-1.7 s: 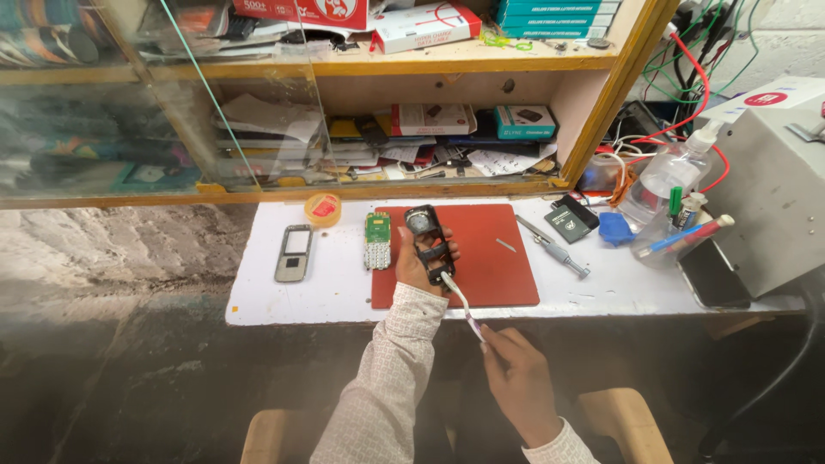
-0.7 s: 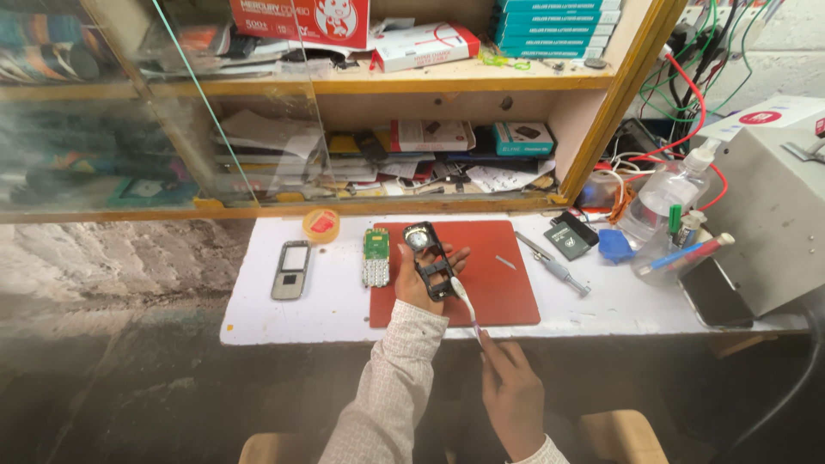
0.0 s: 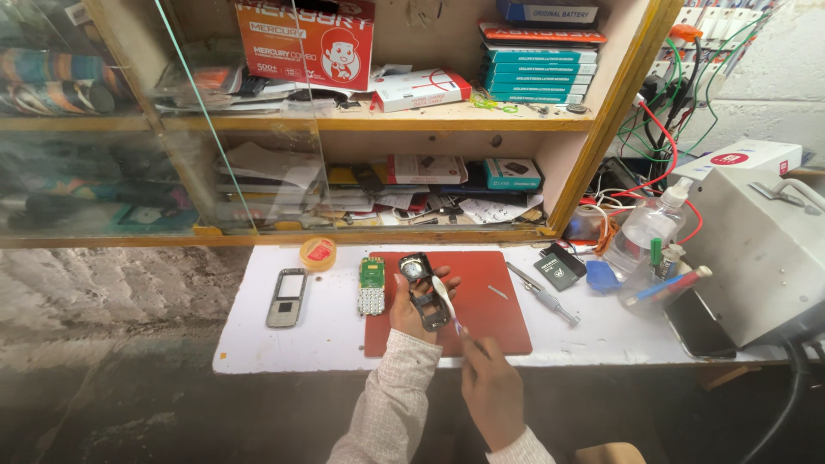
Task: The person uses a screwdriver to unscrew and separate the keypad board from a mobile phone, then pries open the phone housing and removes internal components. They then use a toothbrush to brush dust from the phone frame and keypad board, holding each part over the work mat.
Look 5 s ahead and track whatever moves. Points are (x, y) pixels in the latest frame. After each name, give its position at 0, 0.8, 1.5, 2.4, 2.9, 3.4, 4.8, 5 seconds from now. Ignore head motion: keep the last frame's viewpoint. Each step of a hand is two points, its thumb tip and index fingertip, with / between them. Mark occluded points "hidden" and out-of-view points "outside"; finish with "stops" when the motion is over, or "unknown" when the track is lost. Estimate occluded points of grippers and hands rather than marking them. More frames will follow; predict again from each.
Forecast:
black phone frame: (424, 291) (430, 291) (435, 295) (439, 299) (436, 297) (439, 299) stops
white and purple toothbrush: (458, 325) (470, 328) (457, 299) (458, 317) (441, 313) (468, 301) (483, 299) (486, 295)
left hand: (392, 273)/(431, 263) (399, 274)/(439, 273) (407, 273)/(438, 269) (408, 275)/(443, 272) (404, 270)/(450, 274) (408, 273)/(446, 272) (412, 274)/(449, 274) (416, 274)/(454, 277)
right hand: (468, 359)/(465, 332) (482, 357)/(480, 337) (467, 333)/(461, 306) (475, 341)/(465, 322) (453, 339)/(444, 315) (488, 323)/(474, 306) (499, 323)/(489, 303) (505, 313)/(496, 299)

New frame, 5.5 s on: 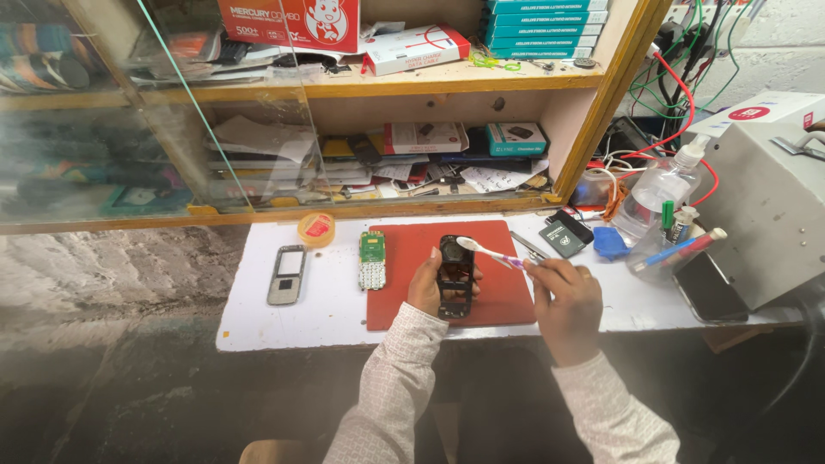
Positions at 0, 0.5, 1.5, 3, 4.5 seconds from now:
black phone frame: (455, 277) (448, 271) (460, 248) stops
white and purple toothbrush: (512, 262) (506, 285) (502, 332) (465, 258) (472, 263)
green circuit board with white keypad: (373, 259) (373, 259) (373, 259) (412, 262) (406, 257)
left hand: (428, 248)/(465, 255) (421, 246)/(456, 249) (449, 225)/(423, 206) (390, 254)/(402, 254) (390, 262)/(389, 247)
right hand: (535, 276)/(527, 263) (522, 306)/(520, 290) (514, 365)/(511, 344) (485, 284)/(473, 264) (485, 282)/(484, 269)

